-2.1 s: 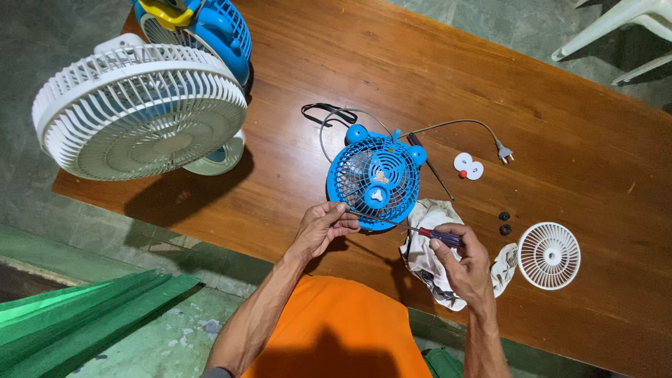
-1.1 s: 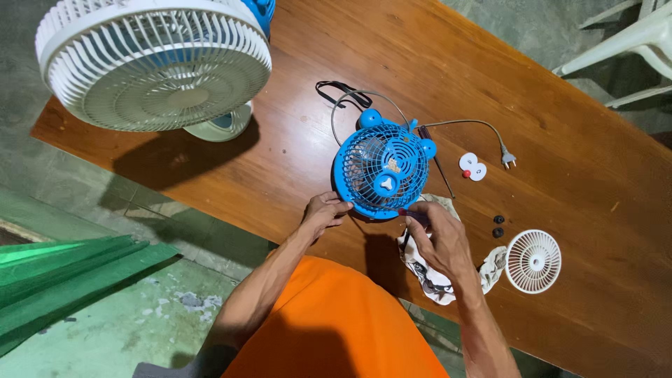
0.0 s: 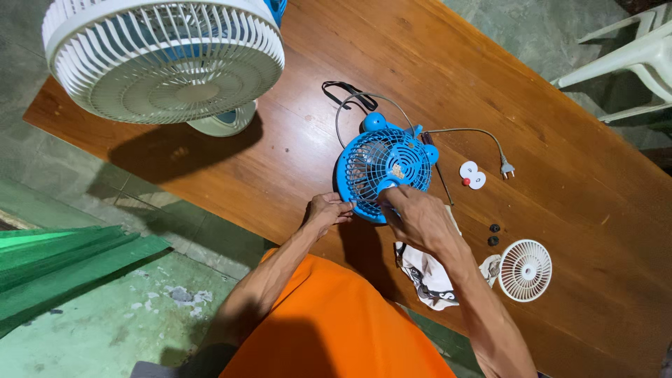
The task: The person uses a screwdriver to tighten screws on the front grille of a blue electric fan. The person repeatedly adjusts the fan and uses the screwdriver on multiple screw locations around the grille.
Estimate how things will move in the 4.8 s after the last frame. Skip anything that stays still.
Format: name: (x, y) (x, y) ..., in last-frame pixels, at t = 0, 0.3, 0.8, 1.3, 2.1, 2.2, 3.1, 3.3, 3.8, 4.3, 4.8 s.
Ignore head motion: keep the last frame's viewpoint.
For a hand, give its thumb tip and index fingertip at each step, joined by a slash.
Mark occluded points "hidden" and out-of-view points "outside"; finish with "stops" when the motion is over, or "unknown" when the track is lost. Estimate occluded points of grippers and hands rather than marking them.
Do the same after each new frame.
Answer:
screwdriver with dark purple and red handle: (384, 205) (372, 203) (373, 201) (375, 197) stops
right hand: (387, 210)/(388, 201) (373, 206)/(377, 197) (368, 195)/(397, 201) (369, 194)/(388, 194) (378, 197)/(388, 185) (377, 197)/(390, 191) (377, 185)/(395, 195) (382, 199)/(388, 190) (375, 201)/(392, 193) stops

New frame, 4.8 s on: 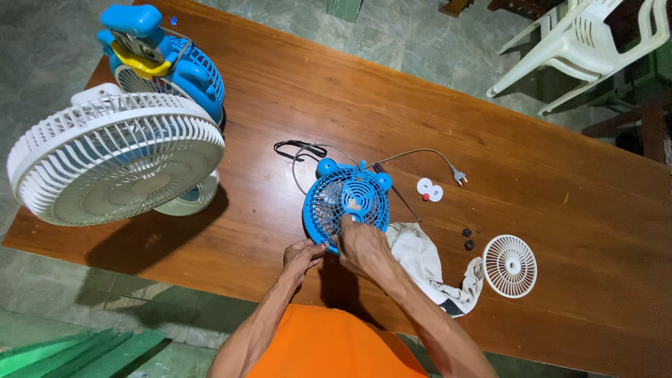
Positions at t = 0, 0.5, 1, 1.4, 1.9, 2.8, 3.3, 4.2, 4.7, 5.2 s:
screwdriver with dark purple and red handle: (336, 236) (338, 236) (337, 235) (340, 236) (338, 232) (407, 223) (457, 267) (500, 303) (503, 296) (500, 288)
left hand: (324, 245)/(323, 243) (324, 245)/(323, 243) (322, 244)/(322, 241) (322, 244)/(322, 240) (318, 246)/(317, 240) (309, 237)/(307, 231) (328, 242)/(326, 239) (461, 254)/(454, 249) (476, 239)/(468, 235) (480, 221)/(476, 216)
right hand: (336, 238)/(349, 231) (338, 235)/(349, 226) (342, 239)/(345, 225) (336, 236)/(352, 231) (333, 233)/(347, 226) (397, 222)/(399, 218) (470, 273)/(464, 269) (499, 311)/(497, 302) (501, 294)/(492, 297) (495, 293)/(491, 298)

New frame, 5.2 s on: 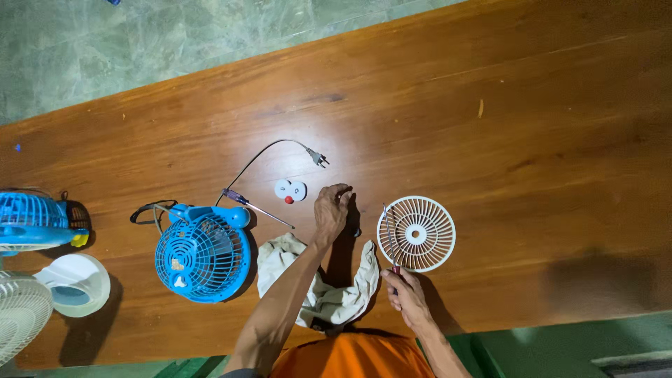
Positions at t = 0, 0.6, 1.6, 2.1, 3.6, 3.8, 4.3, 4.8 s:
screwdriver with dark purple and red handle: (395, 262) (396, 256) (340, 287) (256, 327) (176, 337) (177, 339) (145, 354) (163, 345)
small blue fan with round ears: (203, 255) (203, 255) (203, 255) (203, 255) (212, 254) (211, 258) (210, 258) (218, 256)
left hand: (347, 192)/(345, 186) (343, 190)/(340, 190) (269, 273)/(277, 267) (200, 306)/(213, 303) (202, 308)/(217, 306) (203, 312)/(212, 307) (203, 313)/(213, 307) (211, 311)/(221, 305)
right hand: (385, 273)/(387, 278) (388, 268)/(386, 270) (342, 296)/(343, 282) (258, 337)/(262, 321) (177, 343)/(180, 329) (177, 345)/(180, 332) (149, 359)/(138, 347) (159, 351)/(169, 336)

